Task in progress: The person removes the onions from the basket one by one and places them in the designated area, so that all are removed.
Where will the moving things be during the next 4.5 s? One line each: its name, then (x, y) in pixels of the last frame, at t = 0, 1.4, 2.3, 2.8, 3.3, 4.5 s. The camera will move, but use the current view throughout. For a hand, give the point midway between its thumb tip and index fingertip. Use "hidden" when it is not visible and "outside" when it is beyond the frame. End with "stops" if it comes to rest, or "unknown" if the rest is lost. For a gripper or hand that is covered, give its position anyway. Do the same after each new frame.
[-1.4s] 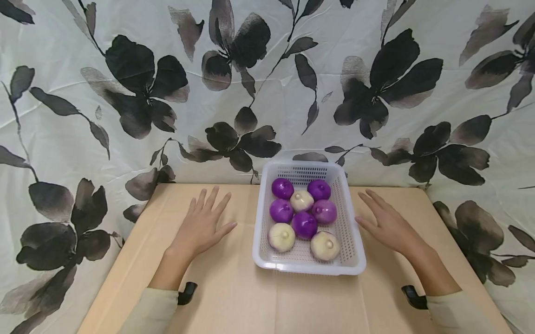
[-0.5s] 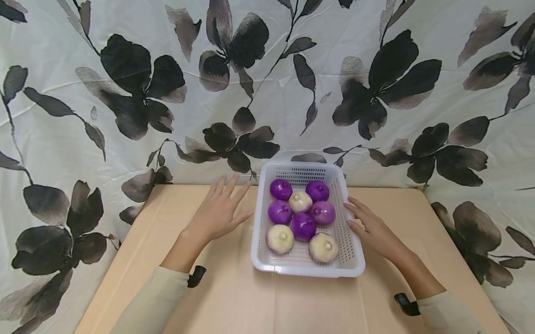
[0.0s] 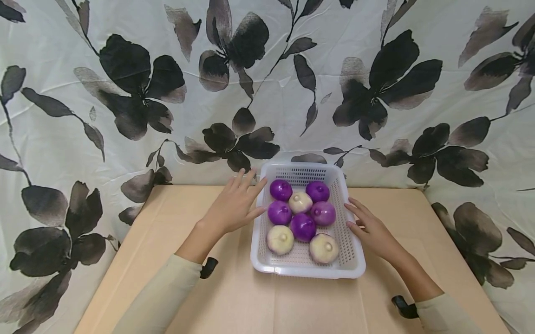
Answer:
left hand: (264, 193) (290, 208) (290, 217) (287, 212) (286, 216) (289, 208)

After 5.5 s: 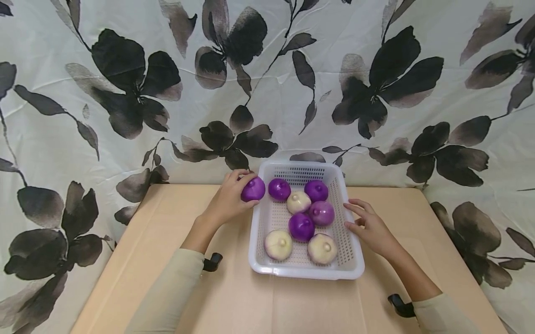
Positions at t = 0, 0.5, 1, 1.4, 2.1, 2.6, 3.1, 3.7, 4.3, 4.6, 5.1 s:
purple onion: (253, 189) (234, 189) (233, 194) (236, 196) stops
left hand: (256, 189) (237, 188) (234, 193) (237, 196) (238, 195) (237, 196) (238, 195) (237, 193) (245, 186) (255, 188) (281, 207)

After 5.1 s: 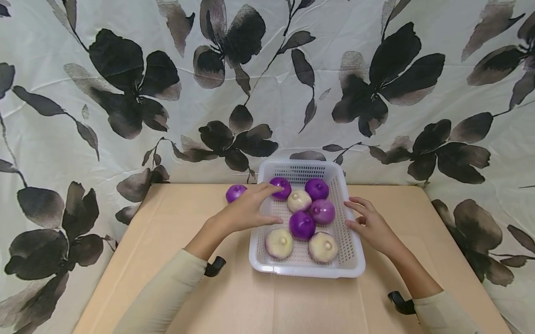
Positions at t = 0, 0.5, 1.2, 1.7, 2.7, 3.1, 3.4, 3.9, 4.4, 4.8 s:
cream-white onion: (279, 244) (279, 244) (280, 244) (280, 245) (285, 239) (286, 226) (280, 213) (257, 199) (234, 192) (217, 190)
left hand: (281, 206) (296, 234) (291, 246) (285, 251) (288, 242) (290, 229) (283, 214) (260, 200) (234, 191) (216, 187)

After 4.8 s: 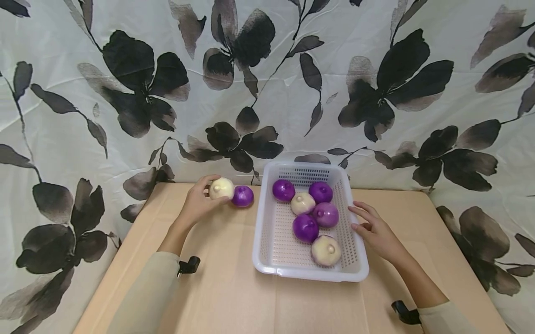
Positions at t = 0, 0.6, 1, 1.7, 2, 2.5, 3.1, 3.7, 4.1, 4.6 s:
left hand: (221, 188) (214, 189) (212, 191) (213, 190) (214, 190) (212, 192) (209, 192) (209, 192) (206, 189) (209, 179)

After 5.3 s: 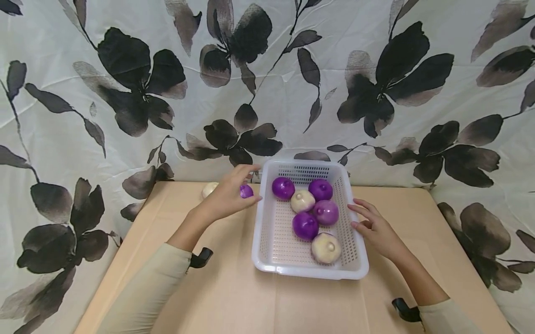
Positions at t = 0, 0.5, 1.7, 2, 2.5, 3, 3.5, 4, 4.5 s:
large dark purple onion: (306, 225) (306, 225) (305, 228) (305, 227) (305, 228) (303, 227) (303, 216) (286, 196) (251, 178)
left hand: (259, 183) (301, 203) (310, 221) (309, 224) (308, 228) (307, 226) (306, 215) (288, 194) (252, 176)

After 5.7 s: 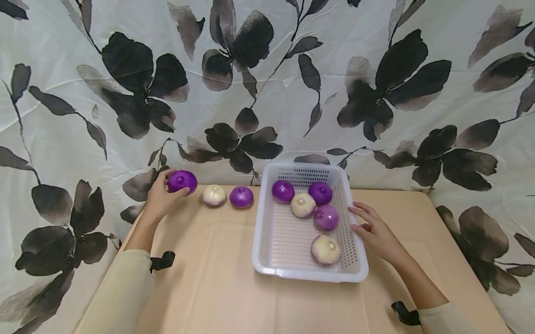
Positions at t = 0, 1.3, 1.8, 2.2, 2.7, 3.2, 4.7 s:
large dark purple onion: (181, 184) (182, 195) stops
left hand: (177, 179) (177, 191) (177, 191) (177, 191) (173, 190) (168, 185) (272, 179)

